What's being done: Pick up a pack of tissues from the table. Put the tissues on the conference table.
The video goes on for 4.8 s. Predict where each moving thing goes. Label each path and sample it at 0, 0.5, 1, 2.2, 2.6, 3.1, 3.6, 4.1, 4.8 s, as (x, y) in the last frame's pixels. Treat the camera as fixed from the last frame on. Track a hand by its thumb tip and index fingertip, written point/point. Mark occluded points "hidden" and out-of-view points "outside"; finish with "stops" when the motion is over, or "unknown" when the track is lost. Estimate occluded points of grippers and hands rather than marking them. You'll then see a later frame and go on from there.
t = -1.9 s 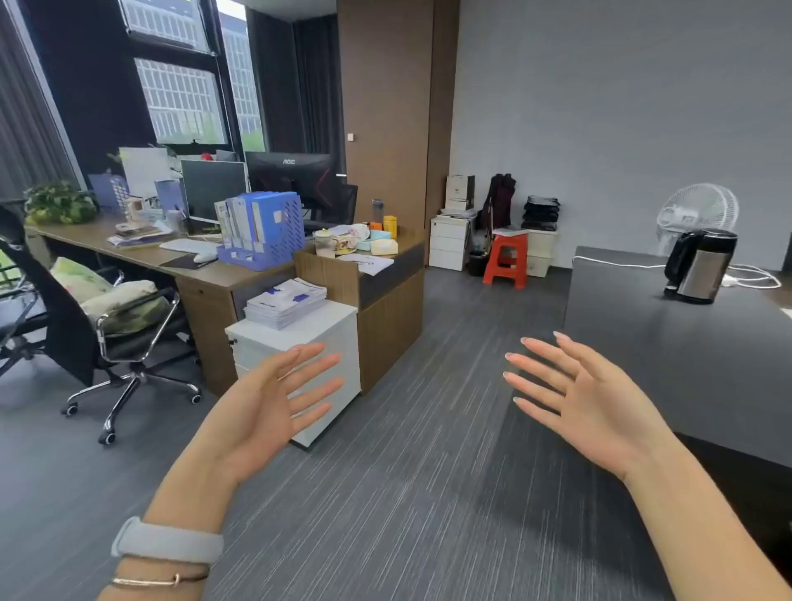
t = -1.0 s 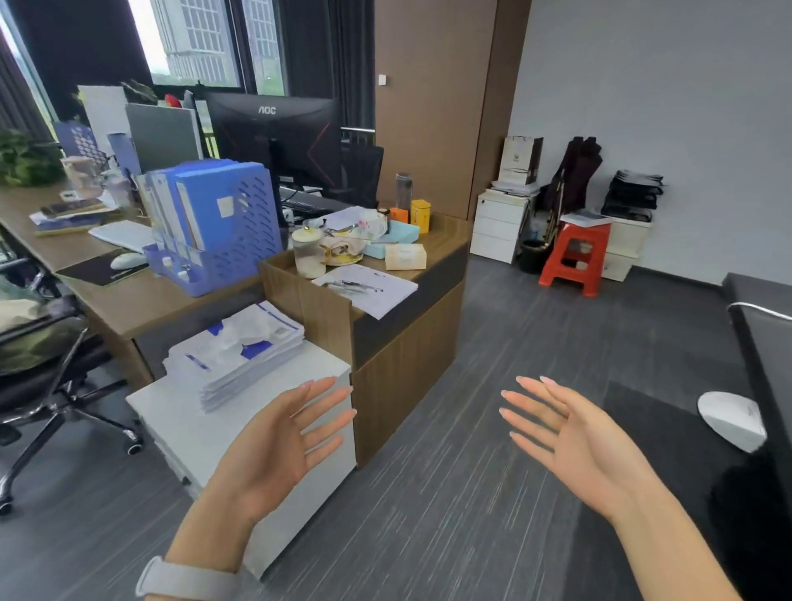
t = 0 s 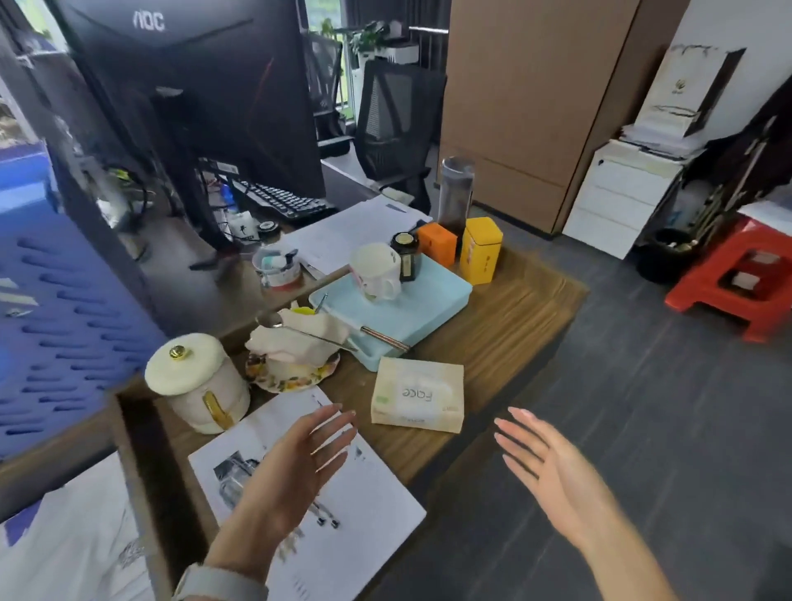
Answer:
cream and white soft tissue pack: (418, 394) (419, 397) (476, 397) hidden hidden hidden hidden hidden hidden
left hand: (325, 411)/(349, 406) (359, 376)/(375, 375) (439, 354)/(459, 353) unknown
right hand: (525, 415)/(506, 407) (455, 379)/(454, 377) (530, 406)/(512, 396) unknown

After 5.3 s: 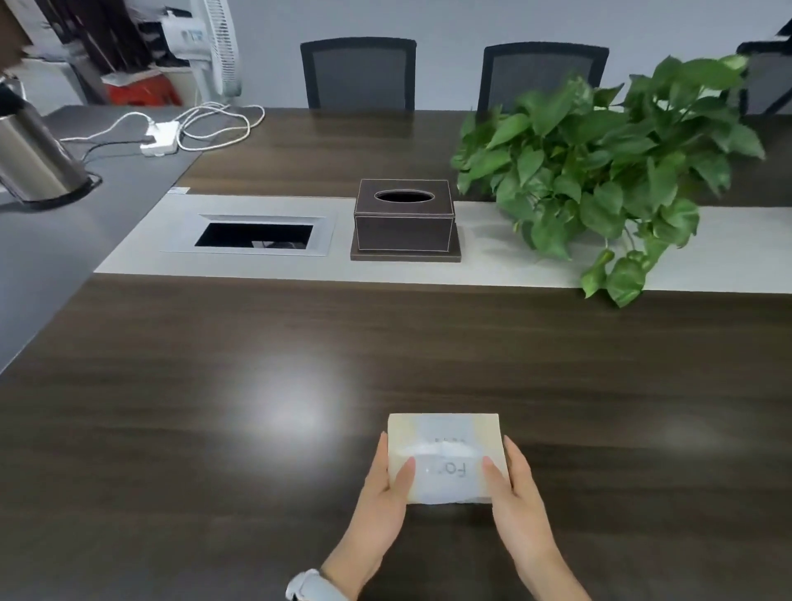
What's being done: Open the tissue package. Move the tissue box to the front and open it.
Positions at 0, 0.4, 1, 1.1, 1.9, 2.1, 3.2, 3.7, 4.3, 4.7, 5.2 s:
cream and white soft tissue pack: (447, 457) (451, 452) (447, 447) (448, 448) (452, 444) (454, 443) hidden hidden (442, 456) stops
dark brown leather tissue box: (403, 217) (403, 217) (403, 217) (403, 217) (403, 217) (403, 217) (403, 217) (412, 211) (428, 364) (423, 357) (422, 357)
left hand: (418, 453)/(406, 424) (430, 454)/(406, 412) (434, 458)/(435, 435) (433, 458)/(432, 452) (399, 433)/(406, 444) (400, 408)/(406, 412) (382, 223)/(352, 211) (375, 224)/(359, 206) (366, 337)/(371, 316) (359, 330)/(363, 315) (354, 335)/(369, 315)
right hand: (481, 453)/(497, 430) (477, 482)/(467, 457) (474, 483)/(472, 451) (476, 490)/(475, 450) (486, 439)/(487, 432) (476, 442)/(479, 400) (437, 234)/(458, 222) (439, 223)/(443, 207) (463, 338)/(480, 320) (416, 390)/(464, 316) (419, 394)/(455, 317)

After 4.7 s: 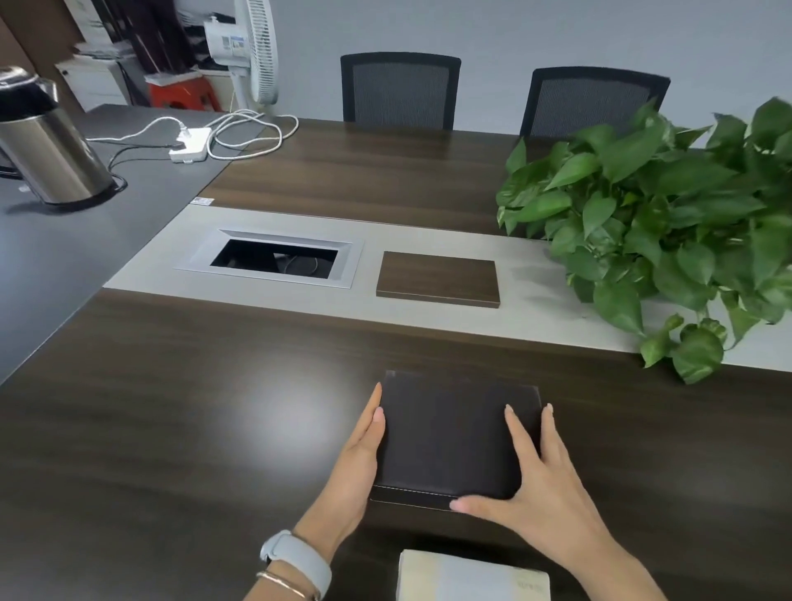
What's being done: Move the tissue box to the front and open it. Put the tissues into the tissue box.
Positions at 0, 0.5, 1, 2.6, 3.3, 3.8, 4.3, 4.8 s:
cream and white soft tissue pack: (474, 580) (474, 580) (474, 580) (507, 570) (460, 532) (431, 547) (432, 589) hidden
dark brown leather tissue box: (455, 439) (455, 439) (455, 440) (466, 436) (447, 553) (444, 522) (456, 556) (447, 551)
left hand: (383, 404)/(388, 380) (377, 406)/(395, 381) (374, 424)/(394, 384) (404, 336)/(414, 351) (383, 403)/(375, 432) (379, 418)/(378, 422) (354, 456)/(382, 451) (361, 485)/(352, 445)
right hand: (449, 497)/(510, 396) (452, 501)/(499, 397) (455, 500)/(492, 403) (398, 553)/(393, 521) outside/(497, 438) outside/(484, 493) (564, 499)/(518, 484) (540, 541)/(546, 486)

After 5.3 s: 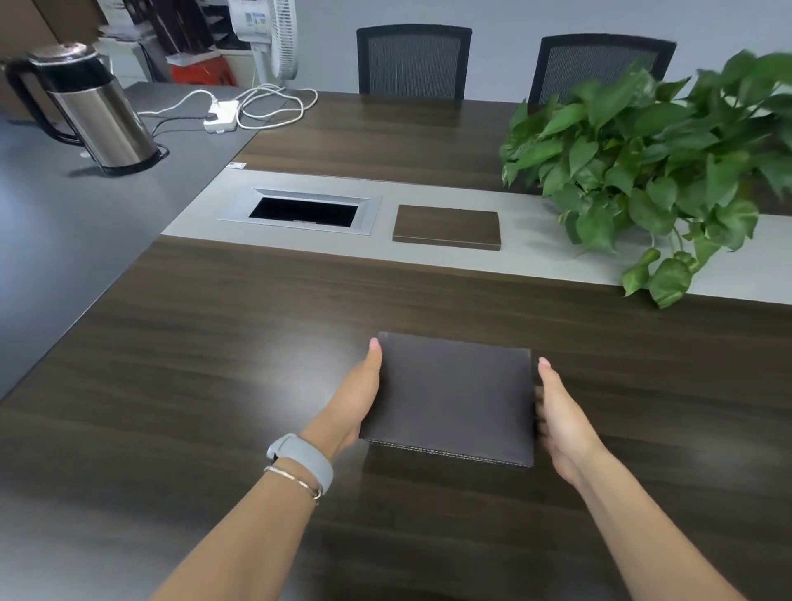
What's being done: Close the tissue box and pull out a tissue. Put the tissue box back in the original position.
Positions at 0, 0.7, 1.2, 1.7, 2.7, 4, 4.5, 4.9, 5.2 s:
dark brown leather tissue box: (450, 399) (469, 380) (467, 392) (467, 394) (469, 391) (465, 292) (453, 189) (452, 198) (452, 198)
left hand: (384, 341)/(412, 370) (402, 387)/(412, 369) (446, 369)/(446, 365) (453, 363)/(448, 365) (445, 365)/(440, 371) (395, 289)/(406, 291) (409, 179)/(416, 185) (408, 184)/(412, 191) (422, 209)/(415, 204)
right hand: (532, 357)/(509, 378) (533, 406)/(535, 379) (486, 371)/(476, 364) (504, 398)/(505, 391) (484, 370)/(485, 372) (498, 317)/(511, 290) (472, 204)/(485, 181) (470, 210)/(483, 189) (478, 222)/(479, 215)

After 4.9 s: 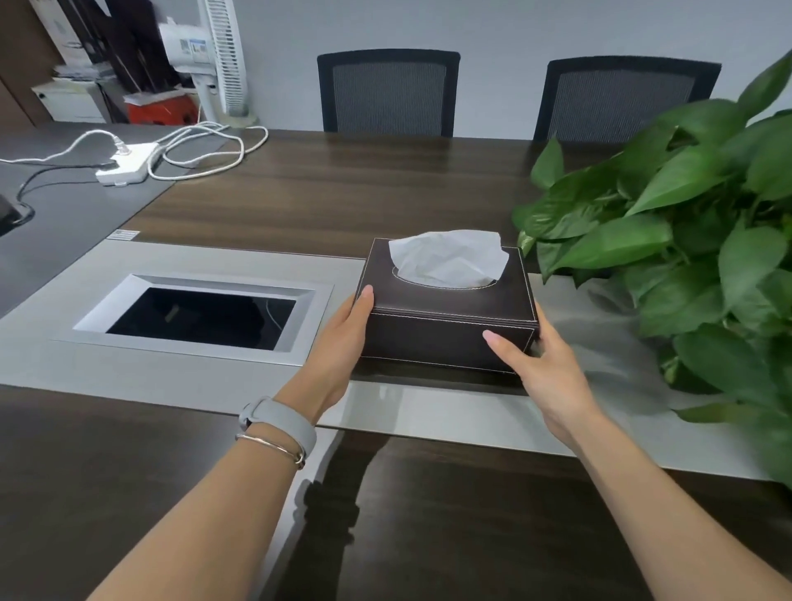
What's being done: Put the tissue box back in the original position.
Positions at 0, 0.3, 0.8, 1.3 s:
left hand: (365, 286)/(377, 289) (393, 332)/(382, 311) (385, 339)/(374, 317) (384, 346)/(369, 317)
right hand: (483, 336)/(502, 291) (496, 351)/(496, 331) (502, 353)/(504, 337) (495, 363)/(505, 332)

